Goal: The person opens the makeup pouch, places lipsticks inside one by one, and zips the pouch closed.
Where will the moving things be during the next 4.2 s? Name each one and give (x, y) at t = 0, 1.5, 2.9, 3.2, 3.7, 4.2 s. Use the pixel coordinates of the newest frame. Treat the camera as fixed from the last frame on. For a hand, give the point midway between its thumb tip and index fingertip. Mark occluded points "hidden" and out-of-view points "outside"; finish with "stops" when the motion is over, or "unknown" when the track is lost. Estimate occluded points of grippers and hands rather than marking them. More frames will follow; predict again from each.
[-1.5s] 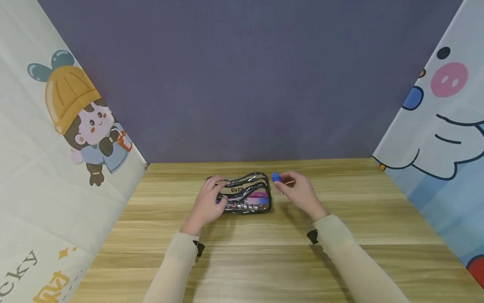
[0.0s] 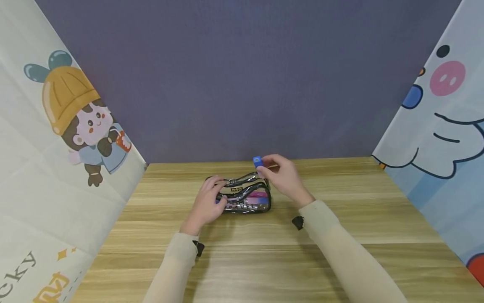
blue lipstick: (259, 163) (248, 167) hidden hidden hidden hidden
right hand: (261, 166) (251, 170) (257, 167) (264, 164) (271, 171) (273, 179)

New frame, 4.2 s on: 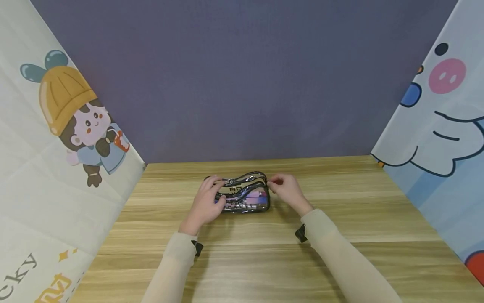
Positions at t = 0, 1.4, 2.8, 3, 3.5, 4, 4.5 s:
right hand: (270, 184) (272, 196) (273, 196) (273, 196) (273, 191) (272, 187) (271, 184)

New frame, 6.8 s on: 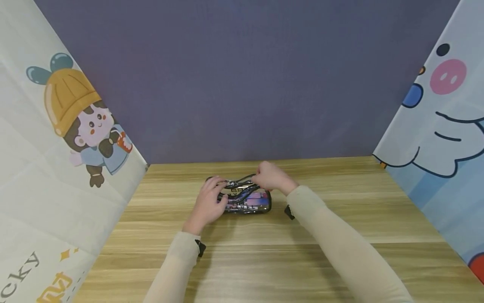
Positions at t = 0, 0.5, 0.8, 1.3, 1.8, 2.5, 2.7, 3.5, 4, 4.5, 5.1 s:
right hand: (258, 183) (253, 184) (251, 187) (247, 188) (244, 189) (240, 190) (240, 191) (253, 186) (255, 186) (255, 180) (256, 188)

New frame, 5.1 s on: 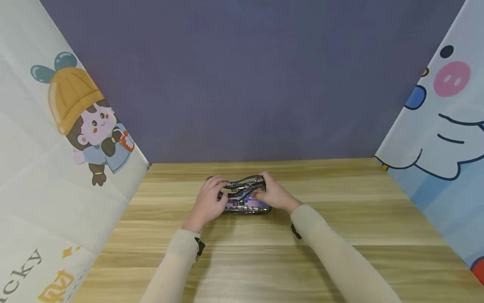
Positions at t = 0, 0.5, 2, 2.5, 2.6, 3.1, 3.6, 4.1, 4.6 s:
left hand: (228, 189) (229, 188) (249, 189) (250, 186) (249, 186) (245, 187) (242, 183) (239, 184) (237, 184)

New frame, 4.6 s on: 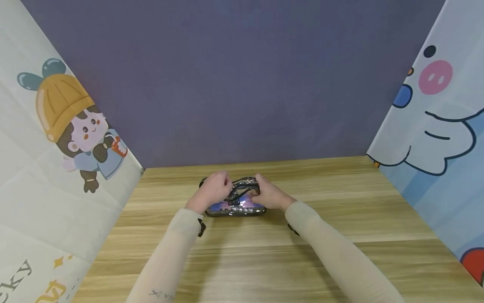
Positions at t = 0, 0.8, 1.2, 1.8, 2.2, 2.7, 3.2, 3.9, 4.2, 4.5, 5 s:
left hand: (231, 186) (234, 185) (232, 184) (229, 184) (228, 185) (228, 185) (225, 186) (219, 186) (216, 186) stops

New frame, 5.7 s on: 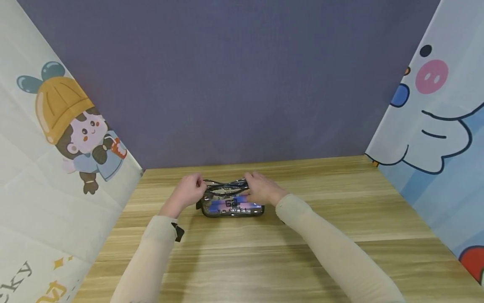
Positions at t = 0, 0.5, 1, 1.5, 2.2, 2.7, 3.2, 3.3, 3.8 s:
left hand: (203, 187) (199, 186) (191, 188) stops

